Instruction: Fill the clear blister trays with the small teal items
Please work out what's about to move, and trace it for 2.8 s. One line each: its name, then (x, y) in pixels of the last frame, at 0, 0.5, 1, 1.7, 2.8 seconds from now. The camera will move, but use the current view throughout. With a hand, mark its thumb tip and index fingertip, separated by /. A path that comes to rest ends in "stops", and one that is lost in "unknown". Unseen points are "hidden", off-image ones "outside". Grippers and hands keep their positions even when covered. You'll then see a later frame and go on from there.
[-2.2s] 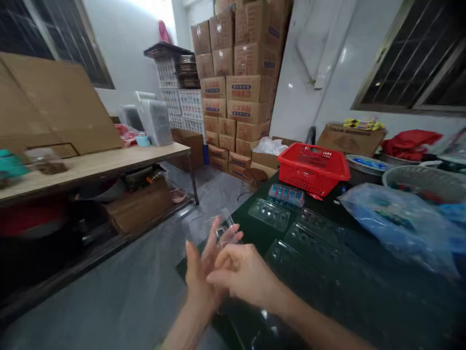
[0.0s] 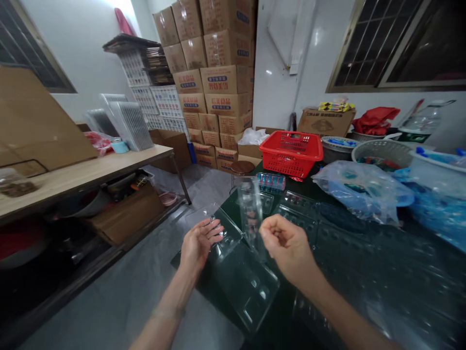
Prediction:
clear blister tray: (222, 233) (241, 215) (246, 217) stops
clear blister tray: (251, 214) (344, 248) (338, 255) (263, 243) (213, 243)
left hand: (208, 226)/(210, 220) (229, 208)/(231, 209) (223, 208)/(221, 204) (247, 249)/(248, 228) (192, 239)/(192, 230)
right hand: (263, 232)/(264, 238) (368, 285)/(372, 297) (362, 300)/(365, 312) (264, 289)/(258, 292) (277, 335)/outside

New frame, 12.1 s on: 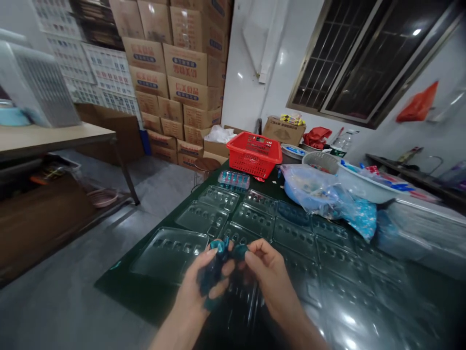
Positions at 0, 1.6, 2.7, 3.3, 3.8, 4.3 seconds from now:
handful of small teal items: (215, 270) hidden (251, 301) (251, 303) (249, 307) (246, 315)
left hand: (218, 250)/(231, 248) (285, 200)/(280, 194) (258, 276)/(259, 273) (258, 275)/(259, 273) (256, 278)/(258, 273) (252, 279)/(264, 290)
right hand: (250, 253)/(249, 256) (384, 242)/(383, 233) (275, 288)/(262, 273) (268, 273)/(262, 281) (268, 271)/(266, 276) (266, 276)/(260, 273)

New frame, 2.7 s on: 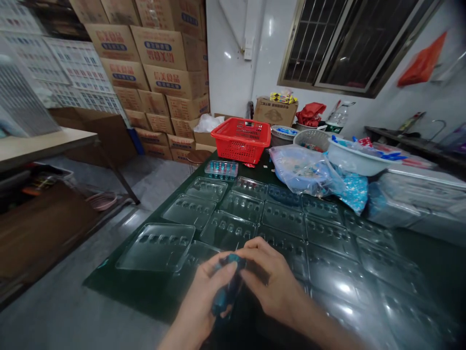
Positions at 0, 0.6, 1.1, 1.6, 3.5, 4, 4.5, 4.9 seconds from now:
handful of small teal items: (226, 286) (227, 287) (224, 291) (222, 299) hidden hidden hidden (148, 273)
small teal item: hidden hidden hidden (236, 265) (192, 188) stops
left hand: (233, 262)/(237, 259) (234, 261)/(238, 259) (231, 264)/(236, 259) (229, 265)/(240, 274) unknown
right hand: (247, 272)/(234, 260) (244, 258)/(238, 266) (244, 256)/(242, 261) (244, 261)/(238, 258) (191, 184)/(194, 182) (193, 189)/(194, 186) (191, 186)/(194, 184) (154, 242)/(146, 233)

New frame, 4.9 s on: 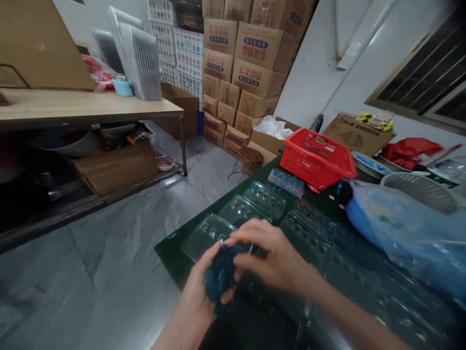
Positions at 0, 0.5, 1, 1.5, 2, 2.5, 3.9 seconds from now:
handful of small teal items: (221, 275) (244, 295) (256, 300) (264, 320) (281, 339) (275, 341) (271, 348)
left hand: (223, 244)/(235, 244) (247, 260)/(260, 262) (260, 265)/(271, 267) (268, 281)/(280, 281) (292, 296)/(296, 292) (284, 299)/(288, 297) (283, 305)/(289, 310)
right hand: (239, 247)/(232, 232) (271, 277)/(259, 269) (281, 288)/(268, 277) (291, 289)/(279, 290) (298, 291)/(294, 301) (296, 296)/(293, 305) (298, 308)/(295, 311)

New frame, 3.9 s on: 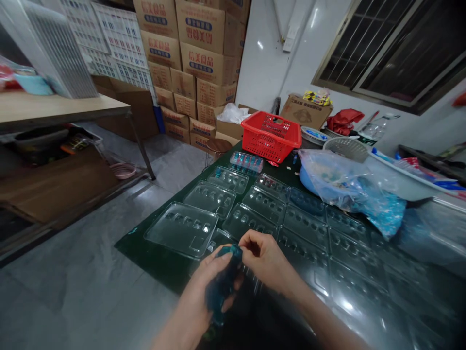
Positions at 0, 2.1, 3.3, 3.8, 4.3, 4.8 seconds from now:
handful of small teal items: (222, 284) (188, 258) (231, 262) (229, 257) (231, 266) (210, 256)
small teal item: (236, 250) (220, 175) (224, 176) stops
small teal item: hidden hidden hidden hidden (239, 234) (240, 182)
left hand: (231, 252)/(238, 256) (190, 234)/(203, 233) (230, 231)/(246, 244) (233, 232)/(238, 232) (235, 234)/(241, 243) (217, 232)/(225, 234)
right hand: (246, 252)/(242, 255) (219, 174)/(223, 174) (242, 242)/(237, 240) (243, 235)/(243, 235) (245, 235)/(240, 230) (239, 184)/(239, 183)

